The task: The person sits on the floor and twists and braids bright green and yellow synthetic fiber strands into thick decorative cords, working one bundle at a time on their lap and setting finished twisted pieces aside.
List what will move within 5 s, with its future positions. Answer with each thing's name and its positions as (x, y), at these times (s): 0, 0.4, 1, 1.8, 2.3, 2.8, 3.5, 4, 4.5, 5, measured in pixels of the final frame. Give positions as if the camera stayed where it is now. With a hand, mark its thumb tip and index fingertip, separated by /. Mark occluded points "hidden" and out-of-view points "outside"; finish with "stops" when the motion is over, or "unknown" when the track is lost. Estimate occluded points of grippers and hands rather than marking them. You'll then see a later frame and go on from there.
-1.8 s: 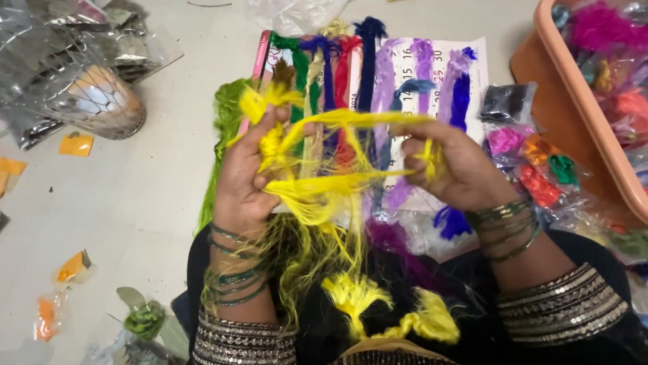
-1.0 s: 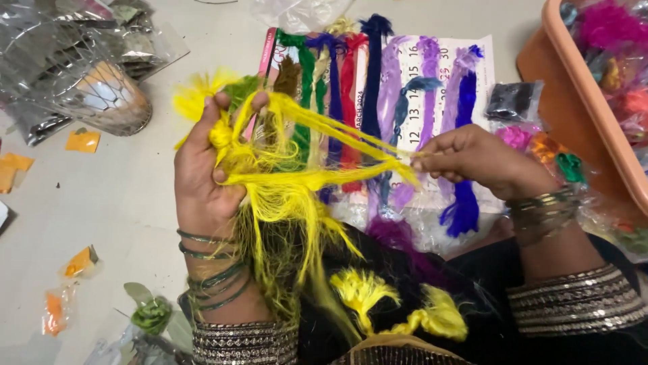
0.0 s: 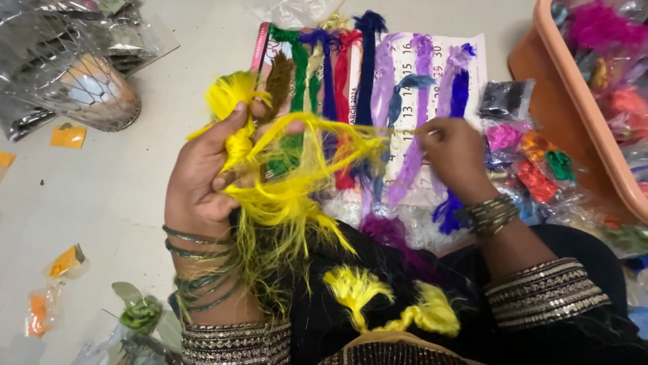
large knotted yellow fiber bundle: (265, 182) (292, 186) (278, 188) (271, 182) (294, 181) (265, 182) (274, 186) (251, 186) (294, 187) (285, 185)
left hand: (235, 104)/(258, 113) (275, 97)/(298, 104) (243, 95)/(267, 102) (231, 92)/(262, 98) (271, 93)/(299, 98) (217, 105)/(240, 103) (240, 104)/(273, 104) (210, 102)/(236, 82) (276, 102)/(311, 86) (262, 101)/(297, 82)
right hand: (425, 137)/(421, 134) (349, 178)/(338, 185) (327, 204)/(320, 192) (364, 186)/(362, 186) (332, 190)/(324, 183) (399, 120)/(383, 115) (417, 120)/(417, 131) (430, 134)/(425, 132) (362, 186)/(361, 190) (345, 189)/(334, 173)

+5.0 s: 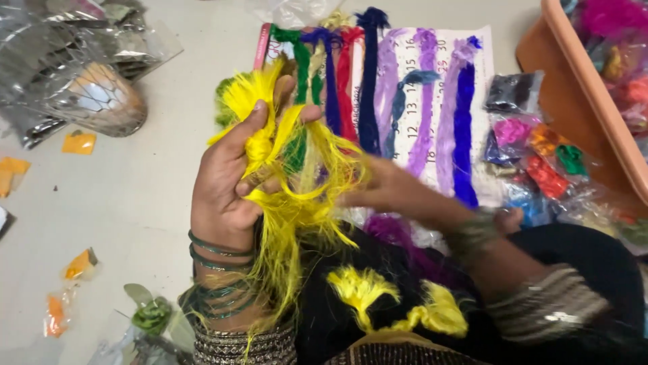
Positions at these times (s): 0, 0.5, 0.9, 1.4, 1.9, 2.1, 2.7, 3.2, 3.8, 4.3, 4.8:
large knotted yellow fiber bundle: (281, 188) (251, 188) (256, 186) (255, 191) (283, 174) (305, 174) (334, 172) (313, 206) (315, 219) (320, 204) (327, 206)
left hand: (253, 104)/(289, 84) (209, 98)/(242, 73) (220, 99)/(255, 72) (207, 104)/(238, 80) (272, 103)/(297, 87) (291, 103)/(325, 84) (338, 109)/(360, 103) (294, 115)/(332, 105) (261, 118)/(299, 98) (284, 121)/(316, 126) (278, 117)/(309, 128)
right hand: (343, 189)/(332, 173) (373, 169)/(374, 180) (373, 165)/(375, 171) (370, 167)/(369, 173) (360, 175)/(341, 145) (340, 187)/(330, 168) (346, 189)/(332, 167) (485, 159)/(463, 141) (515, 172)/(503, 167) (534, 162)/(517, 171) (521, 165)/(496, 174)

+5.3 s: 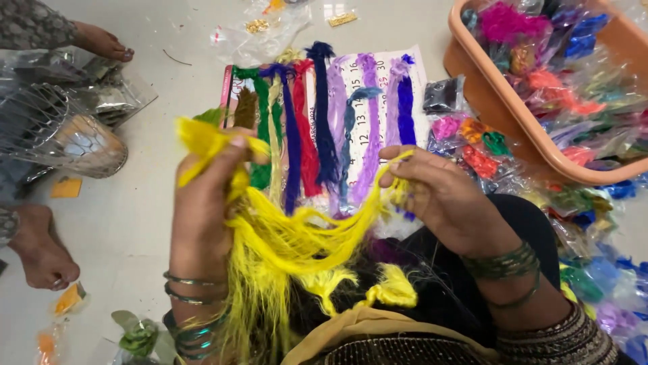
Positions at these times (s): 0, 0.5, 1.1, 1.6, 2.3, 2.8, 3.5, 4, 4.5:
large knotted yellow fiber bundle: (268, 233) (251, 209) (266, 219) (251, 273) (234, 279) stops
small tuft of loose yellow fibers: hidden hidden hidden hidden (315, 214) (303, 213) (290, 212) (296, 217) (295, 220)
left hand: (233, 140)/(245, 136) (163, 143)/(175, 141) (170, 191)/(183, 180) (110, 281)/(98, 275) (303, 206)/(310, 216) (280, 198)/(292, 201) (270, 195)/(281, 198) (280, 195)/(289, 199) (282, 198)/(289, 206)
right hand: (404, 164)/(387, 157) (429, 154)/(413, 149) (428, 170)/(419, 163) (318, 194)/(308, 195) (364, 163)/(359, 154) (330, 212)/(322, 212) (308, 232)/(304, 229) (322, 209)/(315, 214) (312, 247)/(312, 257)

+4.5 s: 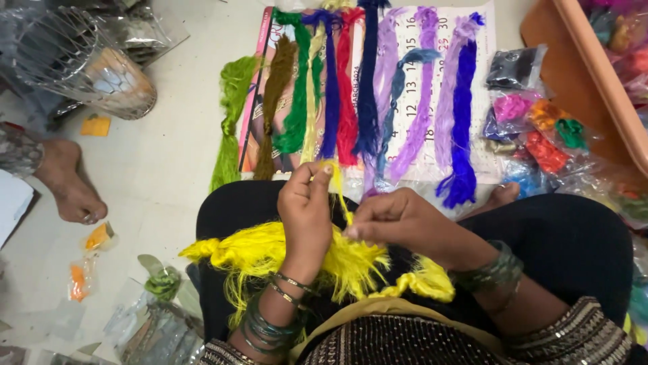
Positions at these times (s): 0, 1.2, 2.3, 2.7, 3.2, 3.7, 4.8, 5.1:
large knotted yellow fiber bundle: (268, 248) (268, 248) (375, 233) (361, 134) (411, 109) (417, 142) (349, 62) (377, 64)
small tuft of loose yellow fibers: (339, 195) (354, 197) hidden hidden hidden hidden hidden hidden
left hand: (326, 168)/(333, 177) (355, 191)/(349, 174) (331, 151)/(327, 129) (252, 116)/(250, 124) (347, 73)/(340, 79) (364, 94)/(401, 122) (322, 13)/(351, 6) (336, 19)/(347, 1)
right hand: (356, 228)/(354, 238) (399, 174)/(389, 170) (342, 192)/(317, 160) (487, 151)/(469, 153) (398, 128)/(371, 144) (387, 110)/(380, 129) (423, 90)/(411, 81) (400, 89)/(386, 74)

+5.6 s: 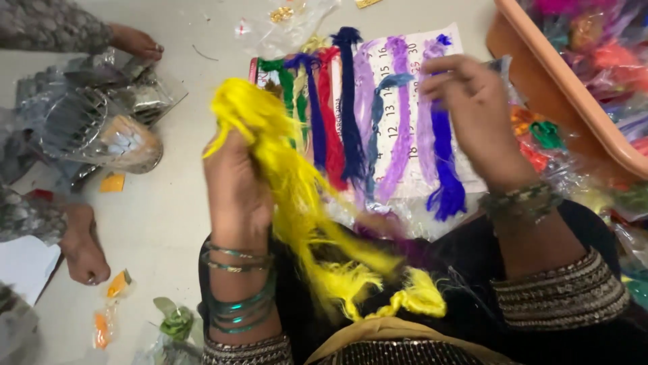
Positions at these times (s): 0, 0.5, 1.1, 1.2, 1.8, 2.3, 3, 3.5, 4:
large knotted yellow fiber bundle: (283, 172) (315, 157) (319, 178) (316, 183) (323, 178) (288, 191) (291, 198) (289, 204) (310, 197)
left hand: (245, 117)/(252, 100) (298, 143)/(304, 124) (284, 146)/(287, 128) (285, 151)/(288, 135) (306, 163)/(314, 132) (276, 147)/(288, 127) (280, 144)/(300, 126) (298, 164)/(319, 136) (309, 168)/(324, 154)
right hand: (428, 90)/(415, 81) (351, 157)/(337, 153) (389, 123)/(375, 127) (393, 125)/(384, 132) (384, 131)/(374, 126) (430, 124)/(419, 130) (430, 118)/(412, 137) (404, 117)/(394, 124) (442, 91)/(429, 100)

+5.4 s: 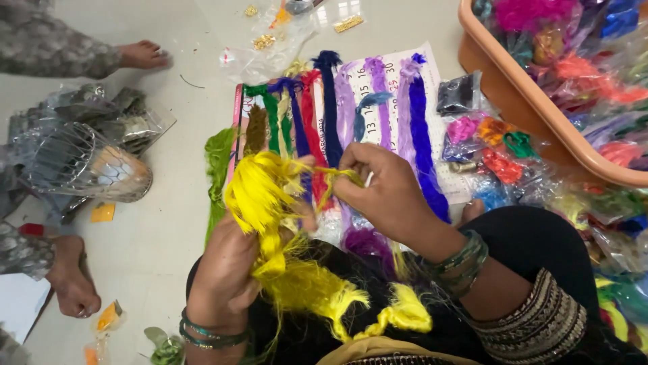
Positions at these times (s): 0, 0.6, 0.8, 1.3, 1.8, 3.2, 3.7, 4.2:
large knotted yellow fiber bundle: (271, 233) (284, 228) (261, 244) (280, 249) (283, 236) (278, 244) (272, 256) (284, 267)
left hand: (272, 189)/(299, 169) (277, 215)/(260, 155) (204, 192)/(245, 147) (224, 184)/(317, 164) (316, 203)/(287, 152) (285, 232)/(279, 170) (272, 242)/(274, 173) (286, 277)/(306, 192)
right hand: (336, 183)/(340, 183) (351, 186)/(336, 196) (362, 166)/(345, 178) (338, 187)/(321, 193) (328, 194)/(315, 203) (369, 202)/(371, 203) (402, 204)/(399, 195) (338, 235)/(324, 239)

